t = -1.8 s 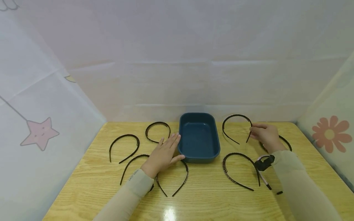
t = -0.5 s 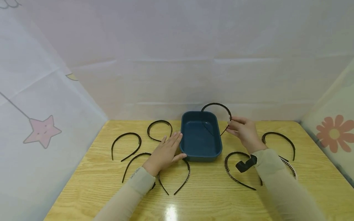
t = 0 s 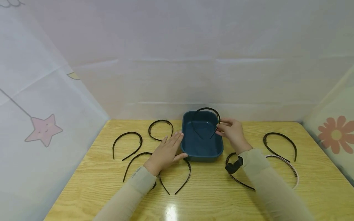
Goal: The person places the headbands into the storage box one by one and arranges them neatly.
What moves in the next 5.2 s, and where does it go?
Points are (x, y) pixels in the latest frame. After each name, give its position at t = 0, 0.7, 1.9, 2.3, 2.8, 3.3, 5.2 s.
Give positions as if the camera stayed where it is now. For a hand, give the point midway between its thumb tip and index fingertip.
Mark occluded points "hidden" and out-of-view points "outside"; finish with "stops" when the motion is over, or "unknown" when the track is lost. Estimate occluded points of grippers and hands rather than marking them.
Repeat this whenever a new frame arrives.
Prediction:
black toothed headband: (206, 122) (199, 132) (200, 138) stops
right hand: (215, 122) (205, 127) (208, 128) (227, 127) (249, 129) (268, 129) unknown

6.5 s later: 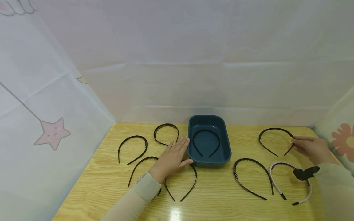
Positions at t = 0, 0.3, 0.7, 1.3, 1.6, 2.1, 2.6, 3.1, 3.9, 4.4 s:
black toothed headband: (276, 141) (270, 138) (259, 135) (244, 129) (234, 128) (222, 128) (212, 132) (207, 141) (206, 147) hidden
right hand: (287, 138) (282, 137) (272, 134) (254, 131) (244, 129) (232, 128) (222, 131) (216, 135) (212, 139) unknown

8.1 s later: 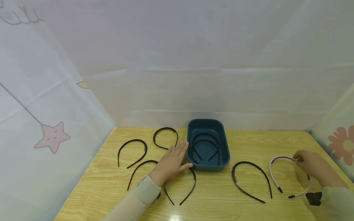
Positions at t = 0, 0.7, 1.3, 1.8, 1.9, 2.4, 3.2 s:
pink headband with black teeth: (290, 175) (281, 159) (270, 146) (259, 140) (257, 139) (245, 137) (230, 142)
right hand: (292, 162) (286, 148) (279, 139) (269, 137) (267, 136) (256, 133) (237, 130)

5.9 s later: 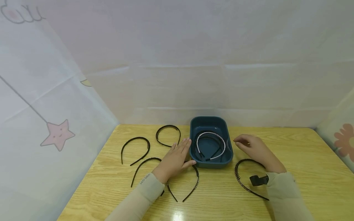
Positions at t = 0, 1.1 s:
right hand: (230, 142) (250, 161)

